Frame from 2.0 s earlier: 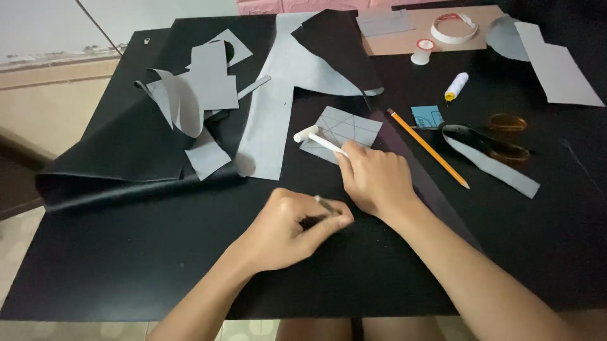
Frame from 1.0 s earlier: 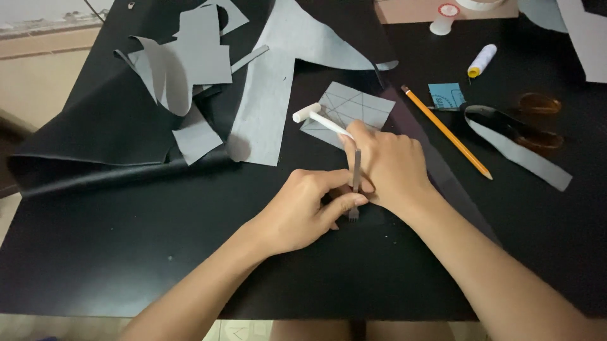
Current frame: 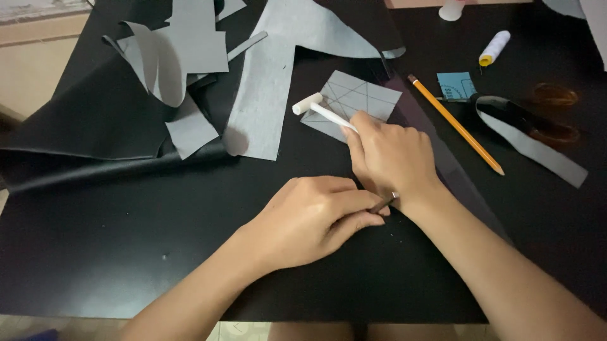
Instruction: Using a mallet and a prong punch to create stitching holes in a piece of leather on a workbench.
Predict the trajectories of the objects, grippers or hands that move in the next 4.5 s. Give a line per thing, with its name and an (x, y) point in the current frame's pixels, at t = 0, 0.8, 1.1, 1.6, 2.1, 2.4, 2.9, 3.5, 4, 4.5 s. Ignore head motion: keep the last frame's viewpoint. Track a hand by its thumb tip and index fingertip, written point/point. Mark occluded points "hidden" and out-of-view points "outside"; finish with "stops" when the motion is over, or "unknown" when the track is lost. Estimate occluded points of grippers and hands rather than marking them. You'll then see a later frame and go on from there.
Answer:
white mallet: (329, 115) (329, 114) (328, 113) (328, 112) (331, 113) (385, 61) (428, 171) (439, 146) (446, 146) (414, 172)
metal prong punch: (382, 204) (377, 201) (375, 199) (373, 200) (366, 197) stops
left hand: (379, 215)/(376, 212) (376, 214)/(370, 216) (376, 212)/(368, 216) (373, 218)/(370, 217) (370, 218)/(365, 218) (371, 213)/(365, 220) (369, 216)/(370, 212) stops
right hand: (346, 133)/(363, 141) (347, 131)/(364, 142) (349, 130)/(362, 138) (347, 130)/(364, 133) (350, 130)/(364, 132) (410, 93)/(404, 120) (489, 202)/(483, 224) (501, 198)/(499, 211) (500, 202)/(509, 224) (464, 214)/(483, 224)

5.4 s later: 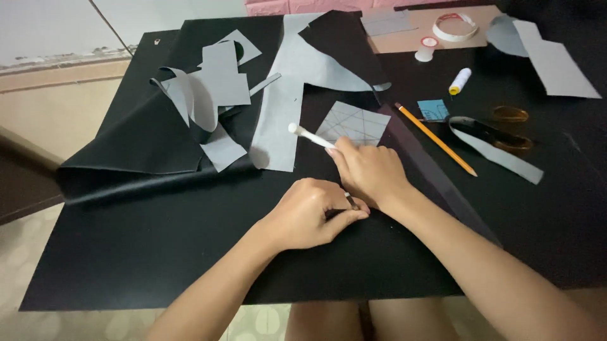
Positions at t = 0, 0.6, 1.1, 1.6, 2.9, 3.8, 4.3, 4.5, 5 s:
white mallet: (315, 139) (311, 144) (310, 144) (310, 143) (310, 141) (356, 92) (438, 141) (439, 135) (404, 176)
metal prong punch: (352, 202) (351, 181) (355, 184) (357, 187) (364, 192) (364, 200) (364, 193) stops
left hand: (364, 213)/(352, 223) (365, 188)/(353, 210) (363, 193)/(352, 210) (363, 199)/(352, 215) (368, 210)/(361, 214) (365, 213)/(363, 216) (366, 213)/(364, 211) stops
right hand: (333, 154)/(347, 159) (331, 158)/(347, 163) (327, 160)/(348, 166) (328, 159)/(348, 165) (330, 155)/(347, 161) (373, 118)/(371, 135) (486, 166)/(492, 209) (492, 164)/(496, 191) (451, 206)/(462, 203)

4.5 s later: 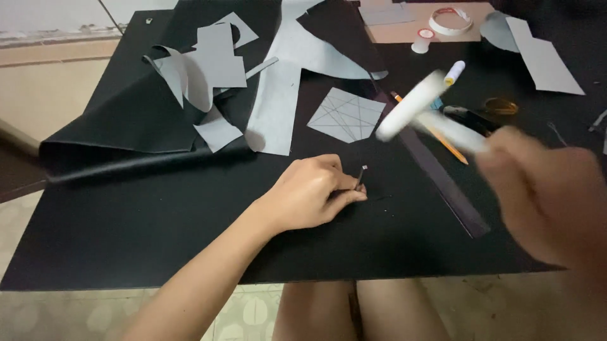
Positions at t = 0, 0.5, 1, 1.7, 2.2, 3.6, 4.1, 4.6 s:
white mallet: (436, 121) (399, 163) (418, 118) (303, 128) stops
metal prong punch: (360, 177) (360, 178) (361, 179) (343, 182) (341, 173) (346, 174) stops
left hand: (362, 198)/(359, 197) (363, 198)/(361, 195) (364, 199)/(362, 196) (355, 197)/(349, 204) (353, 181)/(352, 197) (356, 189)/(356, 197) (356, 188)/(350, 200) (357, 189)/(348, 200)
right hand: (486, 149)/(488, 176) (444, 192)/(454, 190) (460, 149)/(466, 167) (323, 141)/(342, 151) (323, 149)/(338, 151) stops

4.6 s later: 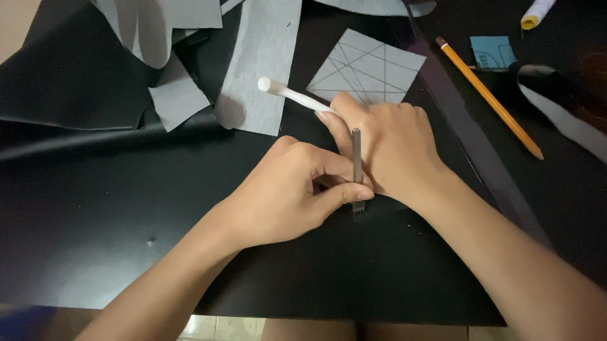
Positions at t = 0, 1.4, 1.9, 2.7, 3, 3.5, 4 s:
white mallet: (296, 97) (302, 87) (544, 29) (386, 110) (379, 120) (378, 119) (423, 98)
metal prong punch: (358, 171) (372, 183) (373, 181) (368, 178) (366, 183) (364, 183) (373, 178)
left hand: (371, 195)/(357, 208) (377, 210)/(363, 210) (375, 212)/(370, 210) (371, 202)/(366, 210) (372, 205)/(362, 218) (373, 205)/(361, 220) (371, 203)/(371, 209)
right hand: (327, 117)/(347, 124) (331, 109)/(350, 119) (558, 111)/(567, 119) (402, 150)/(419, 163) (400, 154)/(409, 169) (400, 150)/(409, 163) (437, 152)/(442, 148)

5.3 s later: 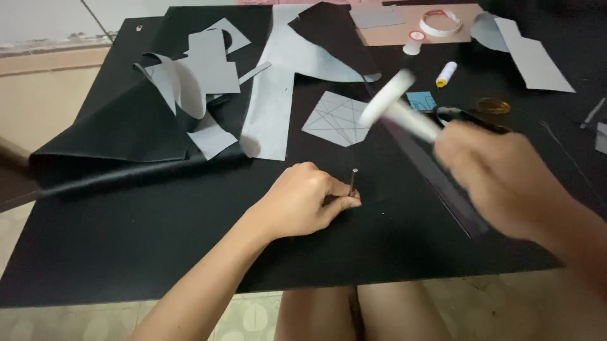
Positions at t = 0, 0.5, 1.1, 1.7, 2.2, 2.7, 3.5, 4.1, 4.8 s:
white mallet: (405, 116) (308, 131) (371, 64) (372, 73) (353, 81) (349, 83) (342, 87) (327, 92) (351, 88)
metal prong punch: (352, 182) (333, 170) (330, 137) (343, 190) (325, 145) (352, 210) (316, 155) (382, 168) (393, 178)
black leather square: (371, 182) (371, 182) (371, 182) (355, 190) (350, 181) (376, 208) (374, 199) stops
left hand: (356, 204)/(357, 201) (355, 181)/(360, 188) (320, 153)/(333, 156) (345, 202)/(349, 172) (337, 149)/(329, 148) (371, 221)/(370, 186) (338, 152)/(342, 153) (395, 176)/(402, 182) (406, 182)/(408, 184)
right hand: (448, 153)/(449, 178) (324, 143)/(341, 151) (379, 87)/(365, 105) (377, 90)/(363, 107) (363, 99)/(351, 115) (358, 100)/(348, 118) (351, 106)/(344, 121) (344, 109)/(337, 127) (357, 92)/(346, 111)

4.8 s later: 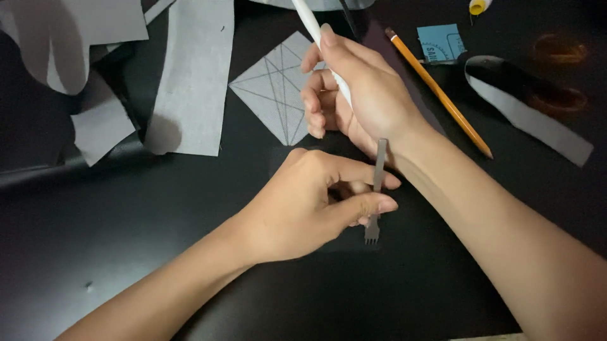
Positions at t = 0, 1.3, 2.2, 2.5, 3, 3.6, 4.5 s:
white mallet: (313, 28) (314, 33) (316, 32) (312, 17) (417, 71) (396, 141) (385, 144)
metal prong punch: (377, 190) (383, 200) (395, 252) (385, 223) (328, 155) (329, 166) (330, 174)
left hand: (396, 202)/(401, 198) (396, 218)/(406, 201) (393, 271)/(398, 256) (387, 257)/(364, 258) (345, 194)/(326, 193) (342, 195)/(340, 185) (347, 196)/(321, 194)
right hand: (323, 35)/(308, 71) (323, 38)/(307, 72) (323, 38)/(307, 70) (325, 36)/(311, 69) (465, 111)/(454, 151) (444, 193)/(473, 199) (427, 196)/(434, 191)

